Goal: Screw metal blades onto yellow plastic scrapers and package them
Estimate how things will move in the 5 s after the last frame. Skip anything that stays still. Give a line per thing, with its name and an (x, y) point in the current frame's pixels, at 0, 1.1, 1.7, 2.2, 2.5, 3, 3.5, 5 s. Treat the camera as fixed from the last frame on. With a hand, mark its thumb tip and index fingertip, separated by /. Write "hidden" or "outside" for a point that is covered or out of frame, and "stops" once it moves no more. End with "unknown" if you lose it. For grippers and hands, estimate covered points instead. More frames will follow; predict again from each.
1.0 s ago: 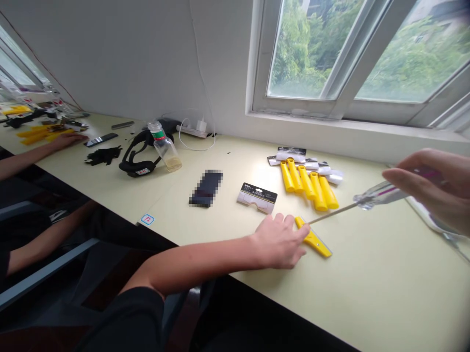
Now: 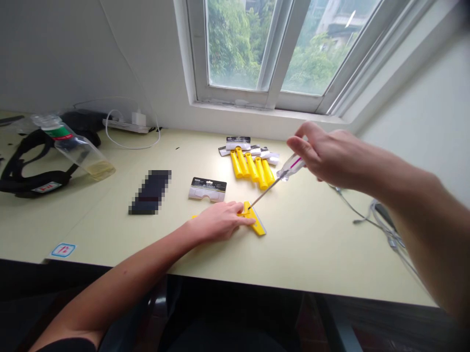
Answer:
screwdriver with clear purple handle: (283, 174) (285, 175) (286, 172) (302, 183) (302, 187) (291, 182) (286, 181) (275, 168)
yellow plastic scraper: (231, 218) (231, 218) (231, 218) (229, 214) (229, 214) (228, 210) (228, 209) (232, 199)
left hand: (241, 222)/(258, 224) (241, 223)/(256, 225) (240, 223)/(256, 225) (238, 220)/(253, 220) (238, 220)/(253, 220) (242, 213)/(253, 213) (239, 212)/(253, 211) (237, 200)/(252, 200)
right hand: (292, 150)/(296, 152) (287, 150)/(289, 146) (296, 157)/(292, 142) (324, 167)/(322, 156) (319, 174)/(317, 161) (291, 159)/(291, 154) (298, 155)/(286, 145) (283, 143)/(275, 133)

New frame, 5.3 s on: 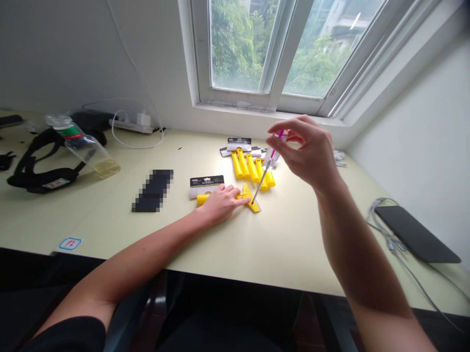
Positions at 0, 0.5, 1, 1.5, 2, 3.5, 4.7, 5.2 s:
screwdriver with clear purple handle: (269, 164) (271, 171) (272, 168) (272, 170) (299, 163) hidden (319, 165) (276, 195)
yellow plastic scraper: (230, 198) (226, 202) (226, 201) (226, 202) (226, 202) (227, 208) (229, 207) (232, 202)
left hand: (234, 201)/(248, 200) (233, 203)/(247, 202) (235, 203)/(246, 202) (234, 203)/(245, 202) (231, 202)/(247, 201) (254, 205)/(255, 195) (240, 218)/(244, 203) (240, 207)/(242, 198)
right hand: (273, 141)/(268, 130) (282, 148)/(272, 138) (280, 153)/(270, 134) (273, 163)/(272, 141) (302, 145)/(311, 128) unknown

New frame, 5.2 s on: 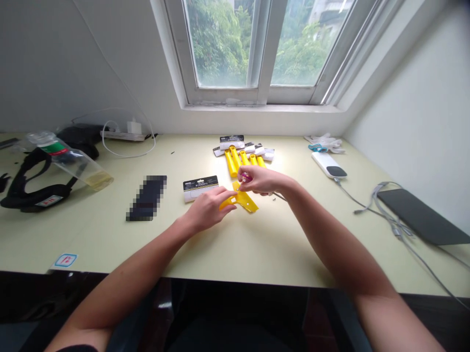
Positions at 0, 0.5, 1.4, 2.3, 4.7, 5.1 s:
screwdriver with clear purple handle: (270, 191) (262, 188) (280, 196) (272, 200) (299, 216) (276, 204)
yellow plastic scraper: (226, 202) (224, 203) (228, 209) (228, 212) (313, 195) (313, 195)
metal scraper blade: (252, 204) (252, 204) (252, 204) (252, 204) (252, 204) (242, 196)
left hand: (235, 207)/(236, 197) (234, 207)/(235, 197) (235, 212)/(237, 204) (236, 213)/(235, 209) (224, 230)/(248, 208) (239, 220)/(247, 207)
right hand: (241, 191)/(242, 184) (236, 193)/(235, 192) (238, 199)/(245, 201) (239, 203)/(240, 203) (247, 201)/(250, 200) (251, 202)/(251, 198)

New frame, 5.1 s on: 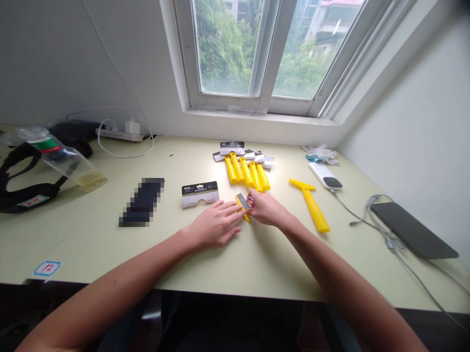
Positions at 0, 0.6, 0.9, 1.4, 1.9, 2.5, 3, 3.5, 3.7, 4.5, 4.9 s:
screwdriver with clear purple handle: (275, 213) (346, 238) (340, 235) (311, 228) (303, 228) (292, 226) (291, 227) (290, 227) (292, 227) (291, 226) (373, 240)
metal scraper blade: (243, 203) (287, 205) (290, 216) hidden hidden (290, 210) stops
small yellow clamp plate: (245, 212) (245, 212) (239, 209) (239, 214) (245, 205) (233, 220) (236, 205) stops
left hand: (239, 228)/(247, 215) (239, 226)/(242, 218) (235, 221)/(238, 218) (233, 215)/(234, 220) (231, 208)/(244, 208) (228, 221)/(233, 228) (232, 215)/(237, 218) (231, 218)/(235, 219) (225, 209)/(231, 206) (208, 203)/(219, 196) (208, 202)/(220, 196)
right hand: (251, 210)/(251, 205) (291, 208)/(292, 205) (284, 205)/(286, 205) (266, 208)/(268, 210) (262, 207)/(264, 210) (247, 211)/(251, 212) (254, 215)/(248, 214) (253, 223)/(243, 221) (253, 225)/(244, 222) (254, 221)/(246, 217) (306, 200)/(306, 199)

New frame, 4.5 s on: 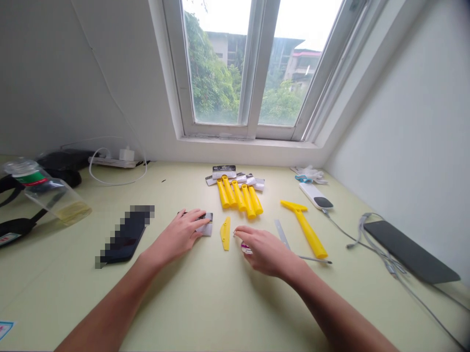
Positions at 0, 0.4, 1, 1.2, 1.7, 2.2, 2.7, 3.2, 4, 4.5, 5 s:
screwdriver with clear purple handle: (285, 254) (371, 264) (358, 261) (311, 271) (281, 262) (294, 272) stops
yellow plastic scraper: (307, 229) (306, 229) (317, 237) stops
yellow plastic scraper: (256, 199) (256, 199) (256, 199) (256, 199) (256, 199) (256, 199) (255, 198) (280, 187) (216, 229) (230, 229) (259, 214)
black and white packaging card: hidden hidden hidden hidden (256, 183) (256, 183) (256, 183) (275, 171) (207, 199) (235, 210) (250, 238)
left hand: (199, 231)/(211, 223) (199, 230)/(211, 223) (201, 232)/(212, 225) (200, 232)/(212, 224) (203, 234)/(214, 225) (204, 235)/(215, 226) (204, 235)/(215, 224) (206, 234)/(217, 220) (218, 229)/(227, 226) (218, 223)/(216, 207) (227, 239)/(229, 248)
right hand: (247, 250)/(239, 245) (299, 222)/(299, 221) (298, 217)/(306, 224) (254, 257)/(261, 258) (247, 273)/(247, 270) (257, 264)/(250, 259) (256, 201)/(261, 193) (279, 191)/(282, 181) (265, 214)/(259, 204) (262, 210)/(264, 211) (289, 199)/(289, 198)

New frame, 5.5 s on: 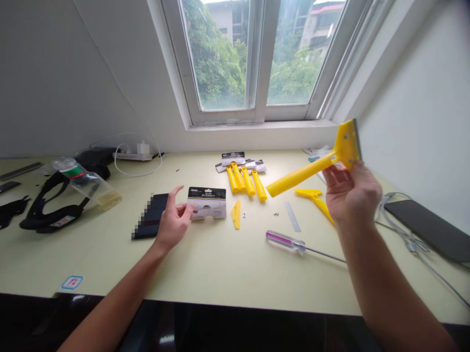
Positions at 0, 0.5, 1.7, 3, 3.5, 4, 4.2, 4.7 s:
screwdriver with clear purple handle: (303, 247) (303, 247) (303, 247) (300, 196) (299, 198) (281, 189) (277, 191) (273, 189)
yellow plastic scraper: (319, 164) (291, 179) (229, 212) (233, 243) stops
left hand: (196, 205)/(189, 190) (209, 214)/(211, 197) (233, 213)/(238, 213) (232, 247)/(255, 244) stops
right hand: (357, 161)/(352, 163) (327, 164)/(323, 169) (271, 226)/(273, 215) (301, 180)/(308, 185) (301, 177)/(312, 182) (270, 183)/(284, 171) (266, 186)/(287, 150) (276, 168)/(280, 167)

